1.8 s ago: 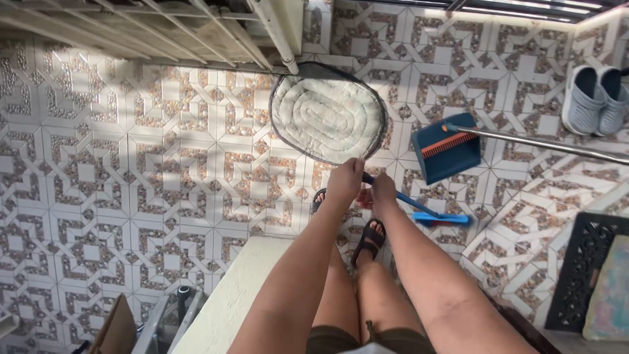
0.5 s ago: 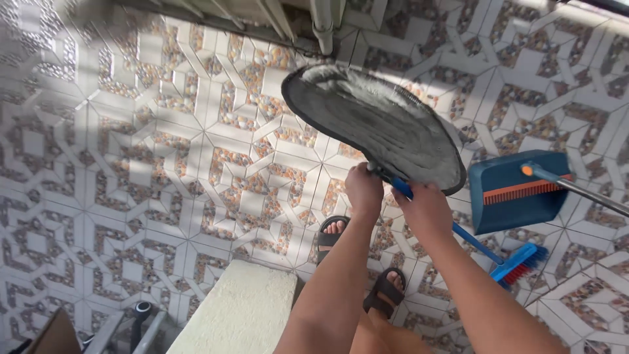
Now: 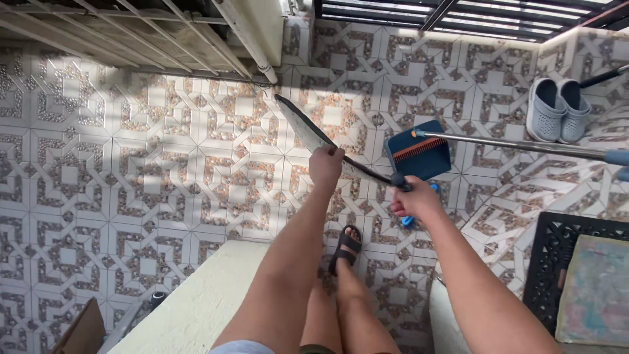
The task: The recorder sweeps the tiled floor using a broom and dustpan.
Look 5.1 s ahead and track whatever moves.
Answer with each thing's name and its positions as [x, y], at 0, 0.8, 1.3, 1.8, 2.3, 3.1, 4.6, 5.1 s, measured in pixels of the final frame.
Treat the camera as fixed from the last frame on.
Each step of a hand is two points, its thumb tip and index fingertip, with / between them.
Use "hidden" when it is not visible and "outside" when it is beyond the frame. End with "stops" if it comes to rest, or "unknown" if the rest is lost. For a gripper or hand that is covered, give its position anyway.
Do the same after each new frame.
oval gray floor mat: [310, 128] [319, 147] [324, 159] [294, 176] [252, 187] stops
blue broom: [405, 202] [398, 224] [399, 233] [369, 206] [313, 181] [549, 217] [345, 149] [353, 101]
long-handled teal dustpan: [421, 150] [421, 150] [421, 150] [421, 150] [421, 150] [421, 150] [173, 211] [349, 205]
left hand: [337, 144]/[333, 147] [340, 166]/[333, 167] [331, 177]/[326, 176] [269, 181]/[267, 185] [263, 190]/[259, 187] outside [152, 258]/[130, 258] [318, 246]/[296, 250]
right hand: [392, 186]/[391, 184] [403, 201]/[404, 204] [409, 210]/[408, 216] [384, 197]/[378, 195] [319, 174]/[317, 176] [578, 209]/[562, 213] [380, 153]/[382, 160] [379, 126]/[374, 124]

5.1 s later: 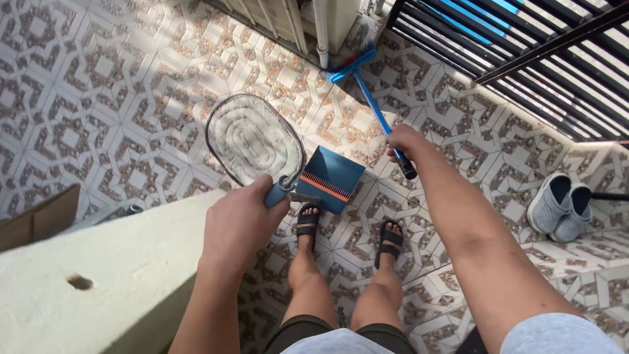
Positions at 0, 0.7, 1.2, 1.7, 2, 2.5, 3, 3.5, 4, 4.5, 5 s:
blue broom: [375, 110] [415, 161] [386, 185] [415, 153] [410, 198] [418, 188] [433, 219] [503, 204] [563, 210] [566, 116] [546, 55]
long-handled teal dustpan: [328, 180] [335, 184] [324, 196] [335, 182] [347, 182] [361, 177] [386, 171] [433, 170] [495, 163] [461, 90] [427, 12]
left hand: [288, 200]/[268, 196] [341, 215]/[324, 209] [315, 238]/[299, 234] [339, 225]/[321, 219] [373, 214]/[357, 205] [393, 209]/[381, 199] [425, 206]/[416, 193] [547, 177]/[543, 159] outside outside outside
right hand: [387, 141]/[384, 139] [441, 191]/[438, 187] [409, 205]/[405, 197] [447, 177]/[440, 173] [444, 215]/[438, 212] [443, 206]/[440, 205] [455, 236]/[453, 234] [522, 232]/[520, 231] [582, 242]/[570, 238] [565, 146]/[557, 144] [550, 81]/[540, 85]

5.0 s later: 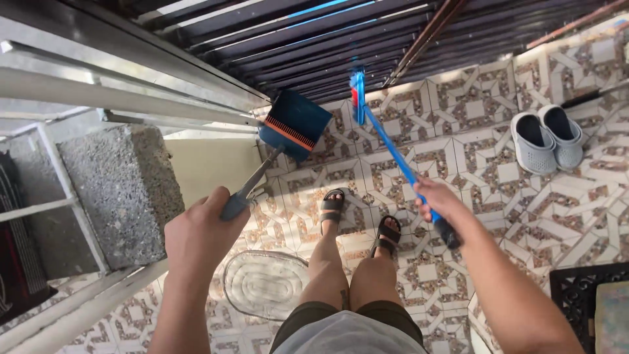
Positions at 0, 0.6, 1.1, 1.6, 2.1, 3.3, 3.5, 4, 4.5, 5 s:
blue broom: [395, 154] [369, 180] [338, 164] [350, 155] [361, 162] [388, 158] [381, 164] [411, 153] [516, 108] [420, 162]
long-handled teal dustpan: [294, 127] [301, 208] [269, 209] [275, 209] [267, 198] [306, 211] [352, 197] [377, 159] [379, 139] [349, 116]
left hand: [248, 204]/[226, 209] [271, 312]/[256, 327] [253, 344]/outside [248, 331]/[230, 352] [250, 298]/[233, 320] [300, 256]/[289, 271] [339, 241]/[326, 252] [354, 203]/[342, 212] [375, 149]/[363, 136] [357, 139]/[353, 130]
right hand: [413, 183]/[412, 174] [390, 189]/[391, 190] [354, 172]/[359, 177] [367, 158]/[370, 163] [378, 167]/[381, 171] [408, 158]/[412, 161] [402, 162]/[406, 165] [432, 152]/[435, 157] [533, 116]/[537, 124] [443, 180]/[437, 174]

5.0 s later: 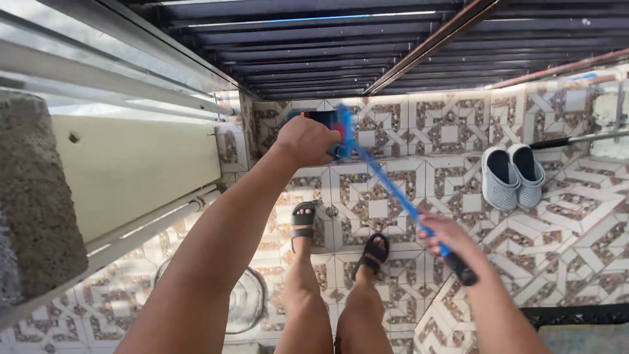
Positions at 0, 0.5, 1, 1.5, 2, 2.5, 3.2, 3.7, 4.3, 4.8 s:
blue broom: [395, 192] [378, 201] [454, 175] [506, 168] [519, 164] [508, 162] [518, 160] [499, 171] [548, 252] outside
long-handled teal dustpan: [324, 128] [334, 136] [456, 124] [558, 131] [580, 135] [585, 125] [596, 94] [617, 132] [607, 148] [445, 131]
left hand: [330, 158]/[327, 146] [338, 155]/[336, 140] [457, 142]/[453, 127] [568, 130]/[561, 114] [607, 122]/[602, 107] [621, 113]/[618, 98] outside [623, 133]/[620, 117] [628, 134]/outside [594, 219]/[593, 218]
right hand: [418, 218]/[411, 208] [398, 217]/[392, 210] [476, 201]/[473, 195] [512, 190]/[504, 188] [507, 179]/[504, 176] [490, 177]/[493, 175] [499, 170]/[498, 169] [499, 186]/[498, 181] [563, 298]/[546, 277] outside

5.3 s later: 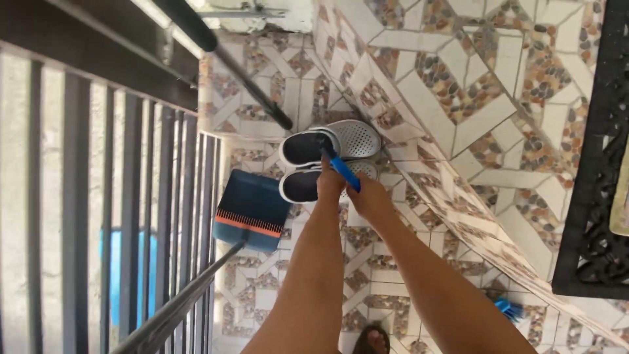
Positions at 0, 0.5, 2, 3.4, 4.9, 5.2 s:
blue broom: [352, 181] [421, 210] outside [342, 258] outside hidden
long-handled teal dustpan: [253, 209] [253, 209] [253, 209] [242, 260] [334, 281] [380, 289]
pair of light gray clogs: [327, 162] [350, 214] [420, 44] stops
left hand: [338, 169]/[322, 155] [366, 194]/[360, 194] outside unknown
right hand: [346, 183]/[353, 180] [416, 210]/[426, 199] unknown

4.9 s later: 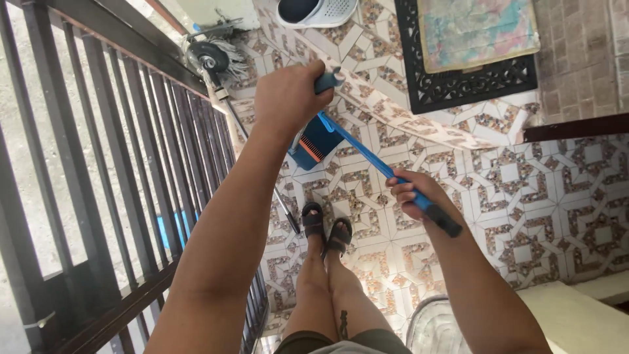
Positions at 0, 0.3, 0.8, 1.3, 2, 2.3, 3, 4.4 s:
blue broom: [378, 164] [397, 132] [320, 184] [250, 121] [259, 105] [251, 92] [214, 38] [374, 163]
long-handled teal dustpan: [316, 143] [340, 138] [326, 126] [326, 126] [326, 126] [326, 126] [326, 126] [346, 144]
spin mop with metal handle: [246, 136] [246, 136] [246, 136] [241, 133] [231, 90] outside outside [178, 27]
left hand: [331, 87]/[318, 78] [356, 104]/[340, 87] [262, 138]/[260, 134] [248, 131]/[236, 128] [241, 106]/[232, 104] [191, 19]/[177, 13] outside [406, 86]/[395, 57]
right hand: [388, 170]/[384, 173] [424, 122]/[390, 123] [297, 164]/[310, 161] [251, 128]/[255, 126] [250, 106]/[256, 102] [233, 80]/[239, 73] outside [381, 152]/[376, 149]

